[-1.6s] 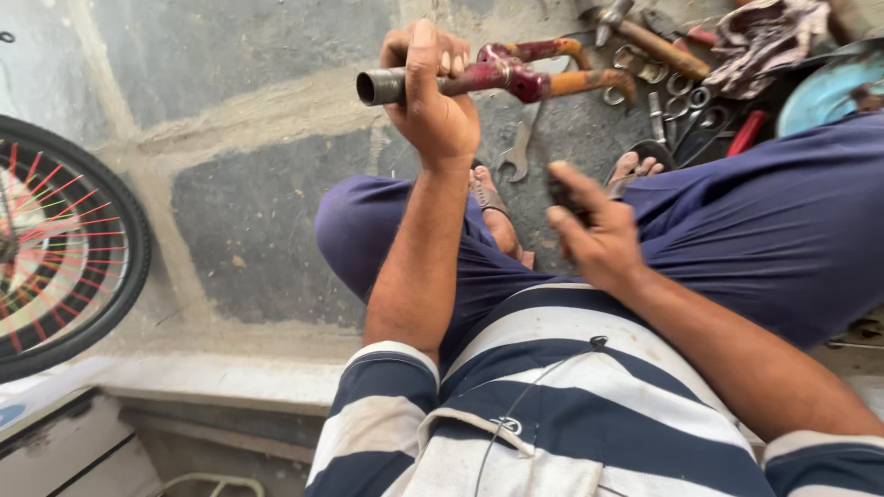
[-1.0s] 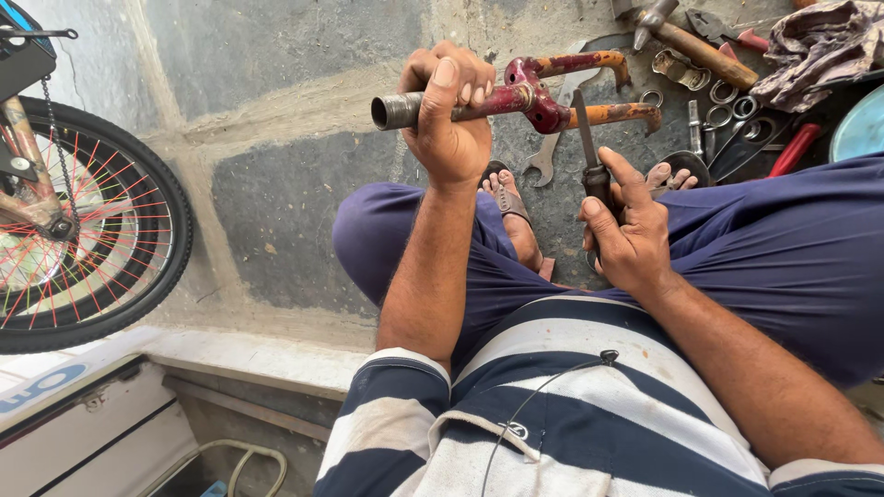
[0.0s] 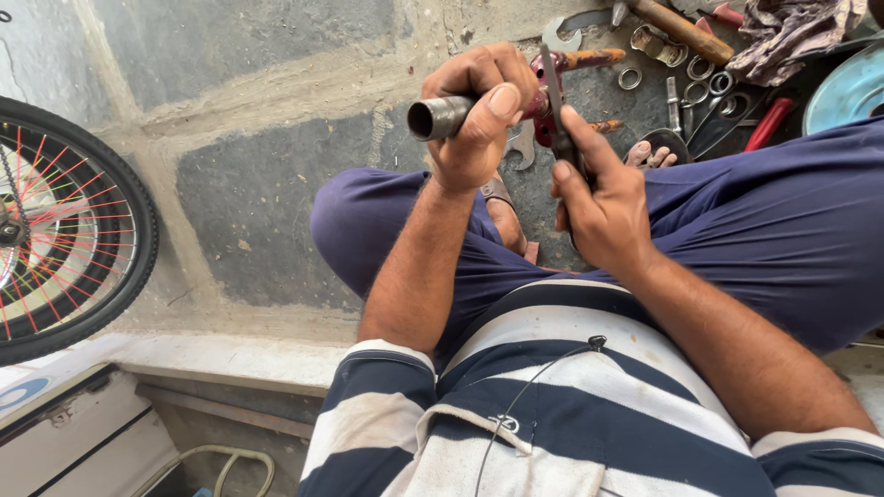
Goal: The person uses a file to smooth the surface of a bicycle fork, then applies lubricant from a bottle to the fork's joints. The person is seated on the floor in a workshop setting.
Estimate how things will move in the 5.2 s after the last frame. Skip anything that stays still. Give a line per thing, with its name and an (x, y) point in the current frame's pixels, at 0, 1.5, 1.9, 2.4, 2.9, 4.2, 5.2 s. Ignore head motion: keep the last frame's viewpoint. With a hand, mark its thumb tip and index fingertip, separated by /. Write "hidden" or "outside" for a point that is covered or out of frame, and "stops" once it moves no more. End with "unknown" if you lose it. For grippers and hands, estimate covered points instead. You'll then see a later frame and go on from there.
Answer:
red and orange bicycle fork: (537, 101) (548, 80) (518, 71) (525, 74) (530, 79) (529, 74) (523, 72)
metal file with dark handle: (559, 124) (565, 90) (552, 166) (579, 131) (567, 118) (560, 96) (547, 126)
left hand: (507, 96)/(493, 117) (506, 62)/(497, 85) (455, 30)/(447, 59) (451, 47)/(450, 71) (478, 51)/(477, 76) (474, 51)/(481, 76) (463, 37)/(466, 58)
right hand: (564, 173)/(570, 119) (566, 158)/(575, 99) (545, 197)/(542, 152) (580, 184)/(598, 116) (574, 165)/(584, 110) (567, 151)/(551, 144) (545, 146)/(538, 150)

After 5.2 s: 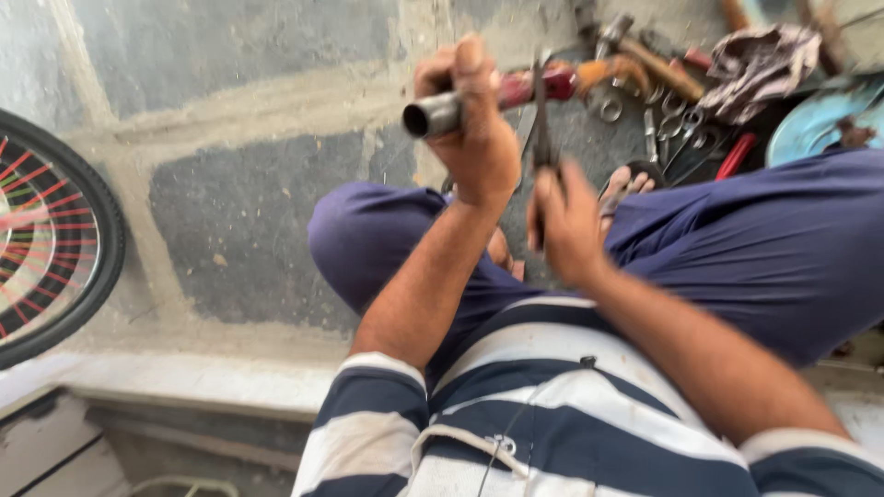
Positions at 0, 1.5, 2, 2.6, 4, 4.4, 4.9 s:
red and orange bicycle fork: (525, 87) (512, 75) (517, 72) (525, 82) (515, 101) (532, 113) (512, 109)
metal file with dark handle: (543, 141) (533, 99) (534, 104) (551, 118) (577, 164) (559, 153) (529, 180)
left hand: (469, 52)/(470, 72) (457, 45)/(463, 69) (462, 49)/(467, 79) (483, 58)/(482, 80) (425, 35)/(426, 74) (464, 64)/(456, 101) (450, 44)/(443, 76)
right hand: (541, 159)/(533, 163) (523, 159)/(518, 160) (524, 172)/(528, 155) (553, 172)/(546, 176) (586, 204)/(575, 212) (571, 195)/(558, 194) (525, 177)/(530, 165)

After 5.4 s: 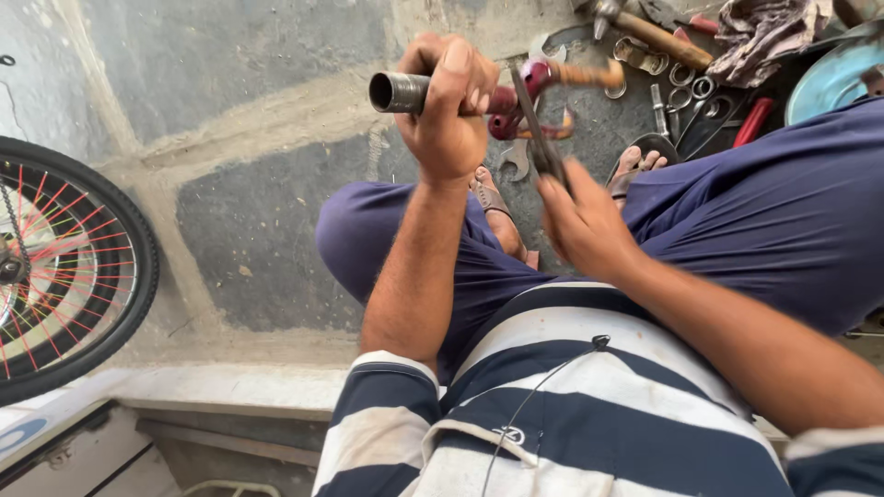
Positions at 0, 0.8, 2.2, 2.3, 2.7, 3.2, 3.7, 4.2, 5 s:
red and orange bicycle fork: (507, 101) (523, 106) (493, 93) (492, 84) (490, 96) (525, 94) (519, 92) (483, 91) (451, 118)
metal file with dark handle: (539, 141) (539, 135) (529, 157) (519, 90) (610, 157) (578, 149) (524, 109) (565, 174) (630, 164)
left hand: (464, 44)/(457, 75) (485, 65)/(475, 98) (427, 29)/(430, 68) (440, 28)/(441, 62) (443, 24)/(444, 45) (464, 56)/(455, 88) (470, 67)/(454, 101) (405, 41)/(415, 67) (267, 113)/(332, 139)
right hand: (550, 178)/(542, 183) (547, 166)/(540, 180) (525, 160)/(523, 175) (527, 157)/(523, 173) (621, 199)/(600, 210) (591, 184)/(571, 195) (542, 160)/(541, 182) (575, 196)/(564, 216) (638, 203)/(618, 204)

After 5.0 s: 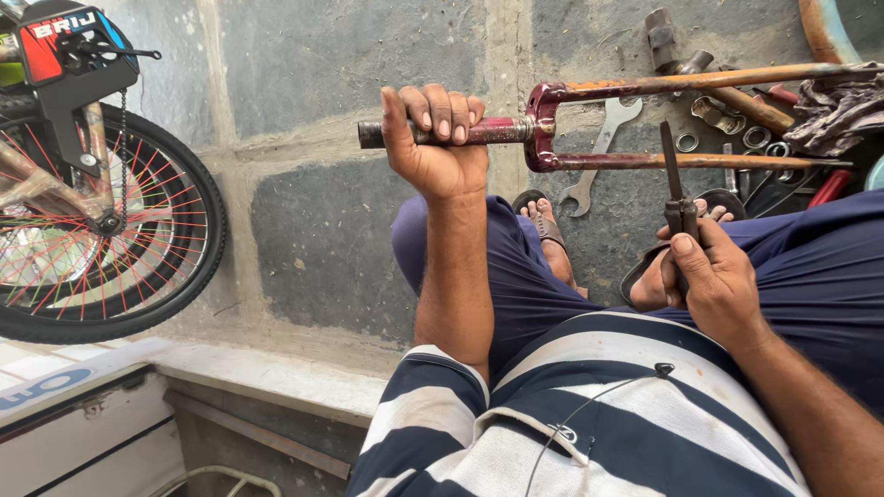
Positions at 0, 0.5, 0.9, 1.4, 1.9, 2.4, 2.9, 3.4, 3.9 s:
red and orange bicycle fork: (528, 128) (535, 137) (570, 155) (576, 156) (577, 157) (577, 158) (561, 149) stops
metal file with dark handle: (678, 202) (648, 171) (633, 112) (645, 109) (626, 125) (653, 104) (611, 183) (604, 195) (598, 195)
left hand: (378, 98)/(423, 130) (449, 87)/(464, 119) (531, 106)/(533, 131) (545, 112)/(544, 137) (547, 117)/(542, 145) (546, 121)/(543, 149) (529, 98)/(529, 124) (536, 102)/(535, 130) (537, 105)/(535, 135)
right hand: (682, 237)/(661, 238) (617, 233)/(641, 209) (582, 168)/(617, 144) (594, 159)/(629, 140) (594, 159)/(619, 142) (611, 143)/(634, 131) (621, 224)/(616, 190) (625, 224)/(602, 209) (623, 225)/(598, 220)

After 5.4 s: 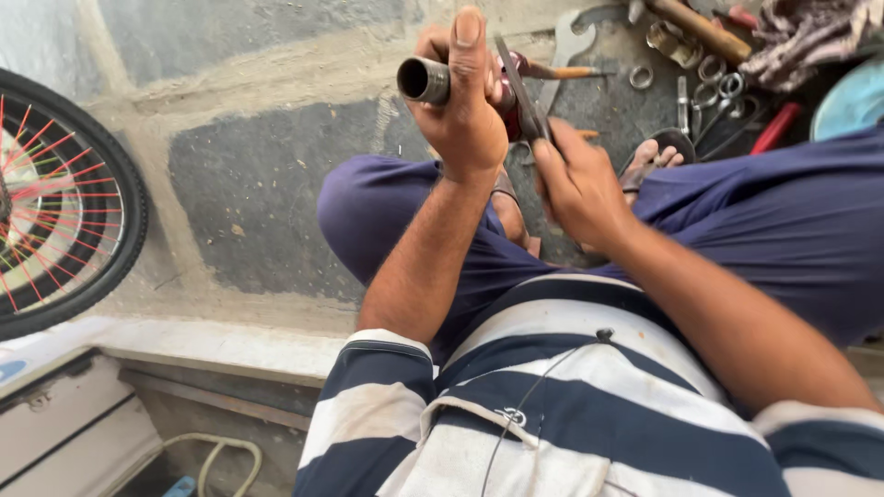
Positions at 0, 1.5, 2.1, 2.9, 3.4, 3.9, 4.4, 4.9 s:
red and orange bicycle fork: (506, 94) (518, 90) (530, 84) (543, 89) (550, 94) (537, 83) (518, 83) (536, 90)
metal file with dark handle: (529, 115) (548, 145) (544, 108) (555, 120) (561, 114) (526, 196) (581, 178) (560, 128)
left hand: (469, 40)/(473, 84) (482, 28)/(480, 59) (494, 21)/(488, 50) (522, 33)/(500, 58) (535, 39)/(511, 56) (482, 22)/(470, 46) (431, 21)/(437, 33) (482, 33)/(478, 56)
right hand: (540, 158)/(529, 153) (542, 167)/(533, 168) (546, 161)/(533, 179) (550, 164)/(536, 192) (564, 164)/(549, 180) (548, 232)/(541, 240) (591, 213)/(576, 214) (562, 156)/(542, 173)

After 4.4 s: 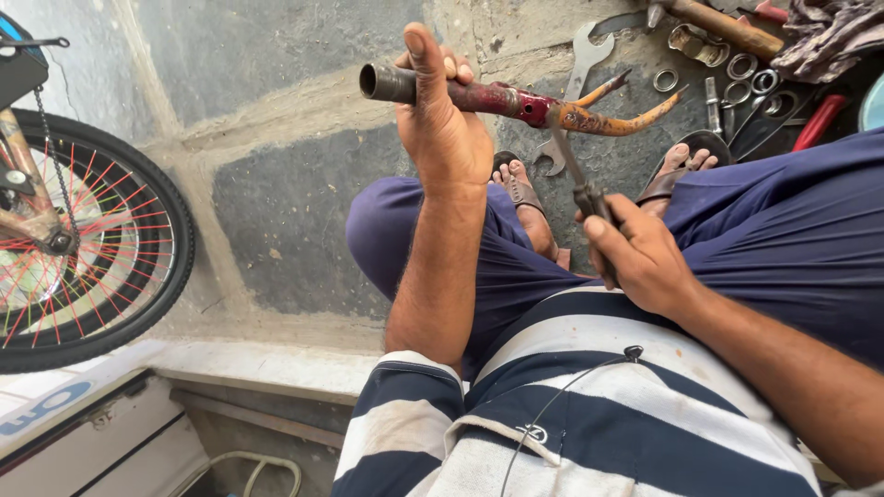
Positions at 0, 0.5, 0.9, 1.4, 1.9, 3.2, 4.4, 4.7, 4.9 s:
red and orange bicycle fork: (507, 101) (523, 106) (520, 105) (527, 98) (524, 103) (508, 88) (515, 90) stops
metal file with dark handle: (583, 186) (556, 140) (549, 133) (555, 116) (553, 121) (590, 150) (541, 150) (532, 147) (541, 151)
left hand: (415, 51)/(426, 60) (462, 59)/(466, 78) (465, 53)/(470, 77) (479, 46)/(478, 74) (507, 55)/(493, 75) (468, 57)/(458, 82) (493, 43)/(484, 82) stops
right hand: (595, 221)/(582, 223) (559, 167)/(543, 185) (547, 171)/(549, 188) (566, 160)/(554, 193) (568, 162)/(552, 191) (605, 186)/(589, 186) (535, 167)/(536, 159) (527, 158)/(539, 150) (536, 168)/(541, 165)

